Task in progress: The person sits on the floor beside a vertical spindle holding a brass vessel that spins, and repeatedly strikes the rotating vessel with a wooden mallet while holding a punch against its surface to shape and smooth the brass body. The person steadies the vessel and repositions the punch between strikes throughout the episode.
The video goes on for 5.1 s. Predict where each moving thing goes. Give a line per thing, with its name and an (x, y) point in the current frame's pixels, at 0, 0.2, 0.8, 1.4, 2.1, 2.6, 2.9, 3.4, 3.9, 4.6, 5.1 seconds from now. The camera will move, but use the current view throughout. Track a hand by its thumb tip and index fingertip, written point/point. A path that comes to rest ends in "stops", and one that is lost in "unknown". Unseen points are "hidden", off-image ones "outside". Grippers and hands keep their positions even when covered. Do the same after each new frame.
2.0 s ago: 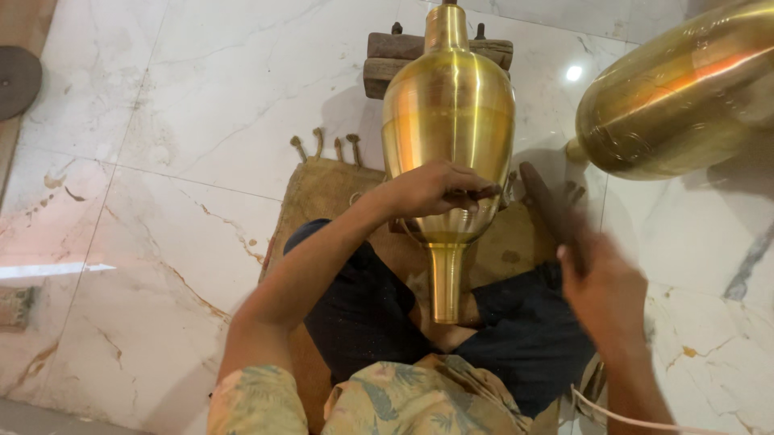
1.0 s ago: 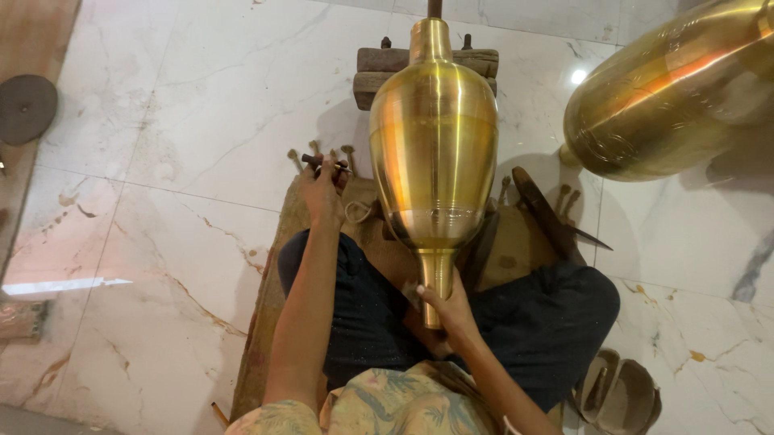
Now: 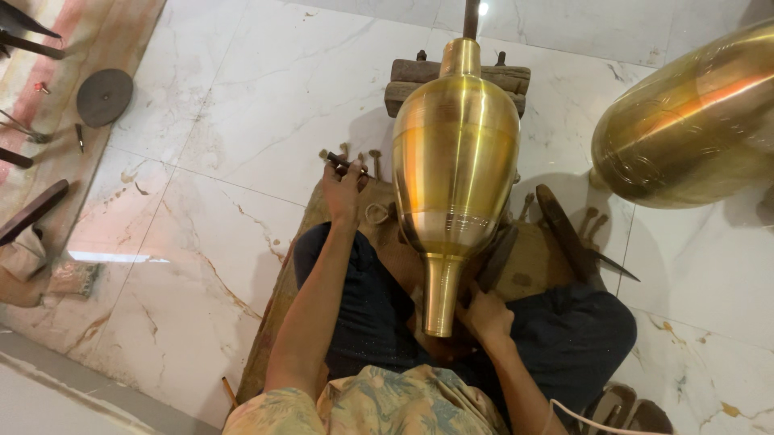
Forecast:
dark wooden mallet stick: (486, 284) (493, 282) (561, 272) (594, 248) (566, 299) (544, 283) (603, 273) (590, 200) (566, 278) (606, 283) (600, 212)
small dark metal punch: (347, 166) (346, 160) (480, 185) (485, 202) (494, 231) (500, 214) (496, 210) (462, 189) (500, 206) (499, 213) (469, 193)
left hand: (356, 160)/(347, 155) (354, 155)/(345, 147) (484, 203)/(495, 168) (479, 218)/(498, 197) (476, 241)/(508, 235) (487, 223)/(522, 206) (487, 222)/(519, 204) (470, 206)/(471, 178) (489, 222)/(519, 204) (487, 226)/(521, 209) (472, 209)/(479, 184)
right hand: (455, 301)/(471, 280) (484, 296)/(490, 274) (526, 296)/(585, 256) (555, 263)/(589, 225) (528, 306)/(570, 287) (525, 304)/(564, 274) (552, 285)/(604, 253) (569, 217)/(570, 147) (553, 296)/(583, 245) (559, 290)/(603, 257) (582, 246)/(592, 175)

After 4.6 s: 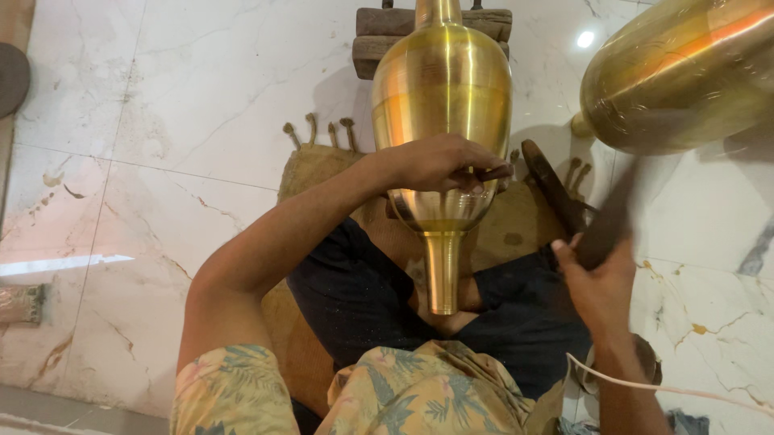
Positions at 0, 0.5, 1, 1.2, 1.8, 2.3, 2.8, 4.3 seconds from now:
dark wooden mallet stick: (601, 236) (599, 166) (593, 155) (494, 108) (601, 177) (546, 240) (501, 252) (535, 226)
small dark metal punch: (489, 175) (456, 156) (414, 174) (410, 174) (465, 159) (470, 174) (311, 153) (463, 147)
left hand: (477, 189)/(511, 169) (460, 174)/(465, 146) (436, 168)/(424, 161) (435, 170)/(416, 161) (466, 178)/(478, 147) (461, 179)/(496, 169) (313, 143)/(312, 140) (469, 173)/(474, 132)
right hand: (551, 245)/(594, 209) (576, 201)/(584, 127) (553, 152)/(469, 111) (499, 141)/(459, 54) (568, 210)/(584, 159) (528, 260)/(568, 222) (490, 278)/(493, 248) (515, 263)/(544, 230)

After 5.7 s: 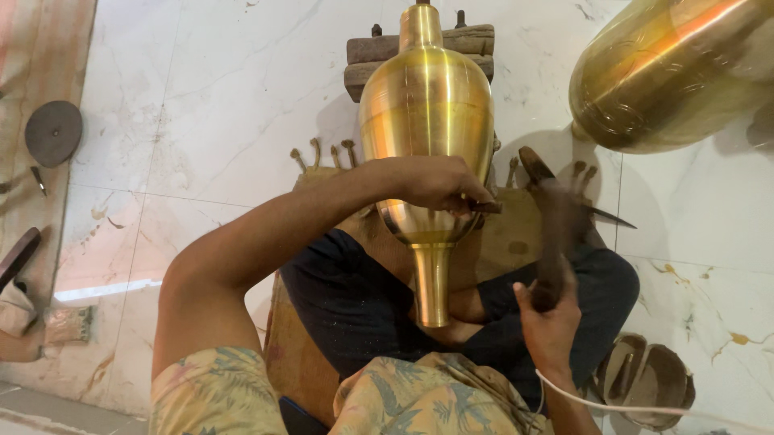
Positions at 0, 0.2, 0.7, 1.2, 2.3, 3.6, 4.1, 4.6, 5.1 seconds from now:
dark wooden mallet stick: (550, 266) (545, 259) (553, 250) (580, 173) (620, 237) (563, 149) (502, 146) (606, 187) (549, 255)
small dark metal punch: (483, 207) (479, 188) (485, 192) (450, 168) (485, 186) (422, 177) (411, 184) (465, 170) (451, 160)
left hand: (464, 219)/(490, 208) (475, 202)/(504, 188) (470, 204)/(495, 194) (454, 184)/(459, 156) (474, 199)/(507, 183) (440, 180)/(425, 157) (435, 181)/(421, 173) (466, 188)/(478, 156) (462, 177)/(460, 147)
right hand: (519, 284)/(549, 267) (521, 289)/(558, 251) (536, 266)/(575, 240) (581, 217)/(575, 151) (555, 267)/(590, 239) (571, 167)/(515, 101) (540, 161)/(474, 111) (578, 226)/(598, 168) (536, 293)/(572, 238)

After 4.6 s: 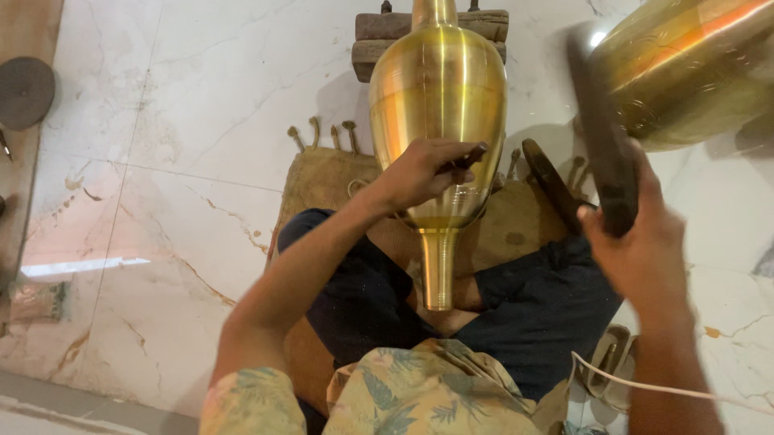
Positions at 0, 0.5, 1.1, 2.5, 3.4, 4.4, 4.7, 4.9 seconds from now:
dark wooden mallet stick: (613, 181) (546, 247) (600, 193) (574, 233) (574, 199) (510, 275) stops
small dark metal punch: (469, 158) (456, 147) (472, 162) (490, 176) (351, 125) (329, 141) (324, 141) (342, 110)
left hand: (469, 177)/(483, 144) (466, 165)/(467, 134) (467, 181)/(483, 150) (478, 188)/(503, 178) (366, 121)/(355, 111) (331, 132)/(325, 130) (332, 135)/(320, 129) (362, 116)/(349, 107)
right hand: (578, 219)/(604, 163) (529, 283)/(568, 231) (578, 217)/(608, 178) (561, 246)/(595, 225) (576, 224)/(588, 158) (433, 278)/(430, 263) (464, 264)/(482, 233) (491, 290)/(498, 248)

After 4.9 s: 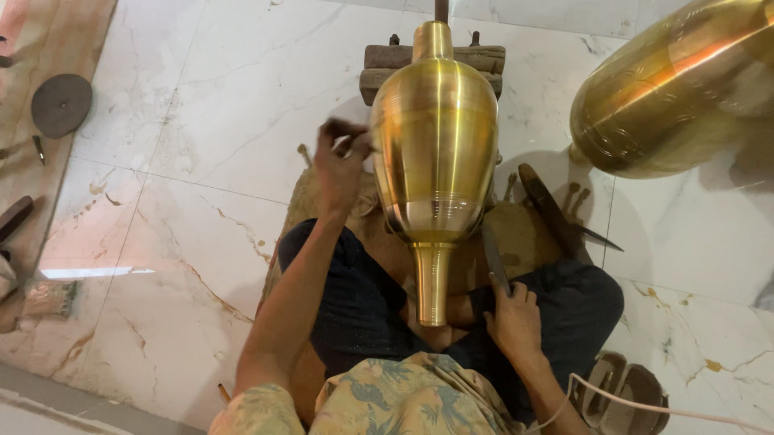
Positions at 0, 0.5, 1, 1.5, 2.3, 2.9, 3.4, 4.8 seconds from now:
dark wooden mallet stick: (504, 296) (534, 272) (562, 260) (546, 253) (525, 151) (596, 198) (547, 270) (529, 275)
small dark metal punch: (348, 130) (485, 192) (483, 196) (480, 196) (415, 183) (421, 181) (473, 206) (482, 221)
left hand: (367, 137)/(356, 128) (472, 208)/(498, 188) (469, 204)/(503, 190) (464, 209)/(490, 198) (432, 188)/(423, 176) (435, 189)/(431, 167) (459, 217)/(484, 206) (465, 235)/(498, 226)
right hand: (490, 313)/(497, 271) (502, 291)/(539, 257) (523, 263)/(569, 234) (524, 267)/(560, 236) (543, 196)/(504, 129) (550, 199)/(525, 134) (518, 276)/(560, 247) (515, 284)/(548, 279)

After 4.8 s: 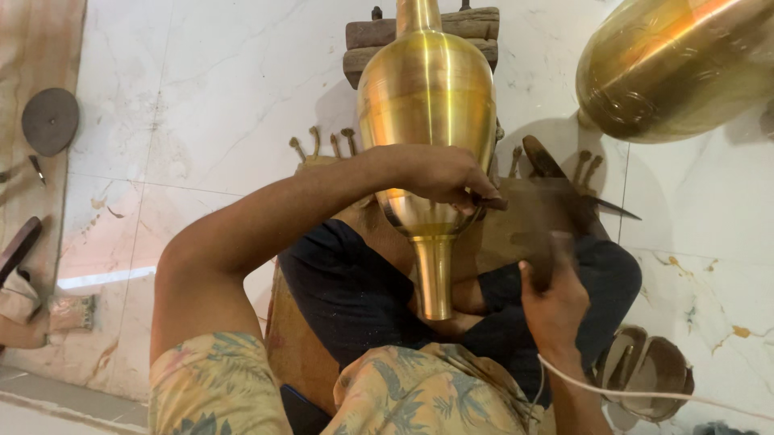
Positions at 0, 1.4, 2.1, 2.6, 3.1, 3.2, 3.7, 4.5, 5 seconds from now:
dark wooden mallet stick: (541, 254) (573, 159) (480, 300) (480, 300) (480, 300) (480, 300) (480, 300) (586, 234) (578, 238)
small dark metal punch: (487, 202) (442, 154) (328, 160) (326, 160) (325, 161) (324, 160) (337, 159) (489, 169) (488, 171)
left hand: (470, 218)/(504, 206) (453, 171)/(450, 143) (331, 156)/(324, 151) (331, 154)/(326, 149) (331, 154)/(324, 149) (331, 155)/(323, 149) (348, 155)/(341, 149) (475, 182)/(510, 161) (476, 185)/(507, 166)
right hand: (527, 262)/(562, 255) (596, 200)/(568, 135) (564, 269)/(559, 282) outside outside outside (533, 209)/(542, 181) (555, 249)/(614, 205) (557, 245)/(593, 216)

